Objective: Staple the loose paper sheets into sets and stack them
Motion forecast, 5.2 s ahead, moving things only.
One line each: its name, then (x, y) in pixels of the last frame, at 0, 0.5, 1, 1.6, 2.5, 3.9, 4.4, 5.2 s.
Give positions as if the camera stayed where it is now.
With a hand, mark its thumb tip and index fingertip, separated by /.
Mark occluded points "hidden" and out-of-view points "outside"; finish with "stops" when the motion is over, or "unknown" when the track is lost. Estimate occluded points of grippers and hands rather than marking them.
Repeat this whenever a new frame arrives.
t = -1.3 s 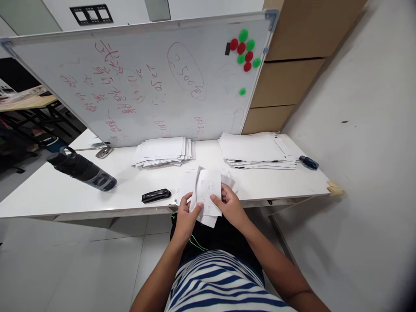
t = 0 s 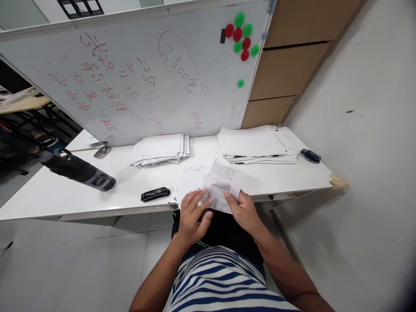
set of printed sheets with dense rows: (220, 185) (195, 193) (203, 183) (203, 186) (206, 188) (185, 197) stops
left hand: (211, 214)/(209, 197) (188, 199)/(182, 185) (190, 191)/(188, 187) (190, 192)/(189, 187) (181, 189)/(181, 182) (164, 197)/(161, 192) (157, 188)/(159, 185) (172, 177)/(169, 176)
right hand: (225, 194)/(218, 187) (224, 191)/(218, 189) (222, 187)/(220, 186) (223, 189)/(222, 186) (225, 189)/(225, 186) (201, 198)/(199, 193) (198, 199)/(197, 193) (198, 202)/(199, 191)

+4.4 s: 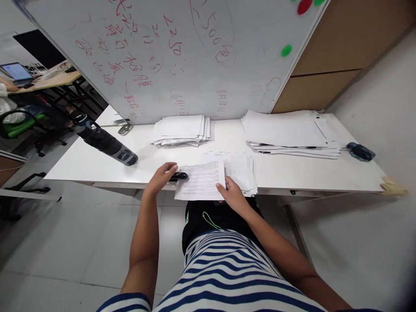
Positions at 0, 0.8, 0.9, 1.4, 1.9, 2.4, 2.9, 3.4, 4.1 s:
set of printed sheets with dense rows: (201, 180) (202, 180) (202, 179) (203, 178) (220, 170) (221, 170) stops
left hand: (177, 168)/(178, 165) (190, 159)/(187, 157) (191, 160)/(188, 158) (171, 158)/(178, 157) (175, 165)/(177, 174) (175, 166)/(177, 174) (175, 166)/(177, 174) (175, 166)/(177, 174) (178, 161)/(178, 165)
right hand: (217, 184)/(215, 177) (217, 186)/(218, 176) (216, 186)/(217, 177) (219, 183)/(216, 184) (241, 178)/(240, 179) (241, 177)/(239, 176) (243, 176)/(245, 171) (247, 175)/(244, 176) (262, 166)/(264, 161)

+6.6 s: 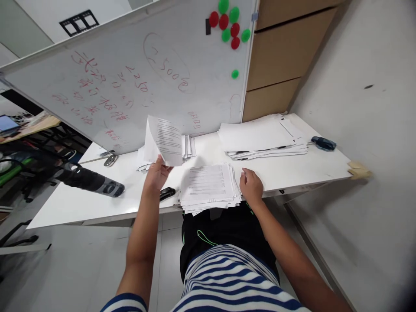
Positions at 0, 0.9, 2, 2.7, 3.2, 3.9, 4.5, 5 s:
set of printed sheets with text paragraphs: (164, 142) (201, 197) (206, 182) (211, 188) (203, 192) (192, 197) stops
left hand: (163, 155)/(165, 151) (170, 220)/(181, 203) (194, 192)/(194, 188) (175, 194)/(169, 184) (172, 198)/(166, 194) (167, 205)/(171, 195) (171, 176)/(173, 177) (177, 177)/(175, 176)
right hand: (243, 173)/(241, 168) (223, 190)/(219, 185) (223, 191)/(221, 184) (229, 194)/(228, 191) (218, 198)/(216, 194) (204, 198)/(203, 190) (206, 195)/(205, 189) (208, 194)/(206, 188)

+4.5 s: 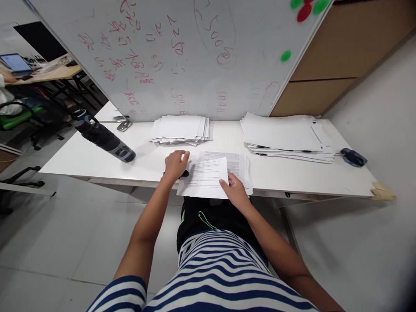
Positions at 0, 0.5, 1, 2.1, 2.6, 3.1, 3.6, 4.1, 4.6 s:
set of printed sheets with text paragraphs: (203, 178) (206, 176) (205, 177) (222, 174) (222, 169) stops
left hand: (188, 153)/(188, 155) (192, 156)/(189, 155) (190, 154)/(188, 153) (172, 169)/(175, 172) (171, 168)/(174, 173) (171, 168)/(174, 172) (172, 167)/(174, 172) (176, 163)/(177, 165) (199, 132)/(191, 125)
right hand: (221, 179)/(219, 173) (223, 178)/(221, 172) (221, 181)/(217, 180) (244, 180)/(240, 176) (243, 174)/(240, 174) (244, 172)/(243, 174) (252, 172)/(259, 162) (258, 170)/(263, 164) (259, 170)/(262, 163)

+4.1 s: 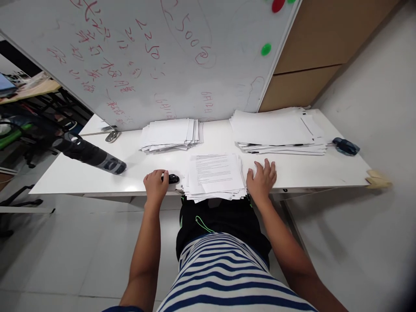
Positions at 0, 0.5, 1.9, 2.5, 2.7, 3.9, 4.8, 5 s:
set of printed sheets with tables: (168, 133) (168, 133) (164, 129) (199, 157) (201, 174) (215, 190) (210, 170) (210, 171)
left hand: (166, 172)/(168, 173) (187, 137)/(179, 130) (178, 136)/(174, 136) (172, 173)/(158, 182) (171, 176)/(163, 186) (191, 190)/(191, 182) (197, 179)/(195, 171) (195, 176)/(192, 171)
right hand: (251, 170)/(254, 163) (251, 170)/(254, 162) (252, 169)/(254, 161) (251, 172)/(248, 158) (235, 176)/(235, 163) (236, 190)/(236, 185) (227, 179)/(231, 169) (231, 178)/(231, 174)

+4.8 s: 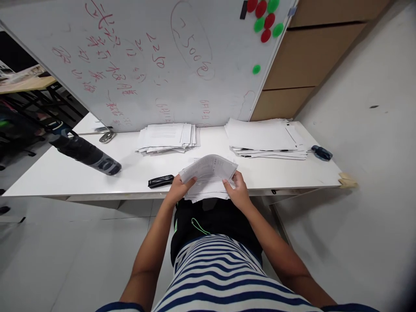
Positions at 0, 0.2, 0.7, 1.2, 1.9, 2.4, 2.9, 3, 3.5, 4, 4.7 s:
black stapler: (161, 181) (161, 181) (161, 181) (165, 181) (161, 181) (163, 182) (165, 182) (166, 182) (162, 184) (161, 184) (172, 183)
set of printed sheets with tables: (209, 170) (208, 171) (207, 172) (211, 179) (198, 184) (195, 186) (189, 188) (189, 188) (189, 186) (190, 187) (203, 181)
left hand: (196, 178)/(193, 171) (194, 175)/(191, 171) (194, 175)/(189, 172) (170, 181)/(165, 171) (161, 183)/(158, 177) (165, 184)/(162, 177) unknown
right hand: (224, 179)/(227, 170) (227, 177)/(227, 174) (228, 179)/(227, 180) (233, 183)/(231, 180) (219, 186)/(217, 183) (213, 187)/(211, 184) (207, 188)/(205, 182) (206, 188)/(205, 182) (205, 189)/(204, 182) (205, 190)/(203, 184) (223, 179)/(221, 182)

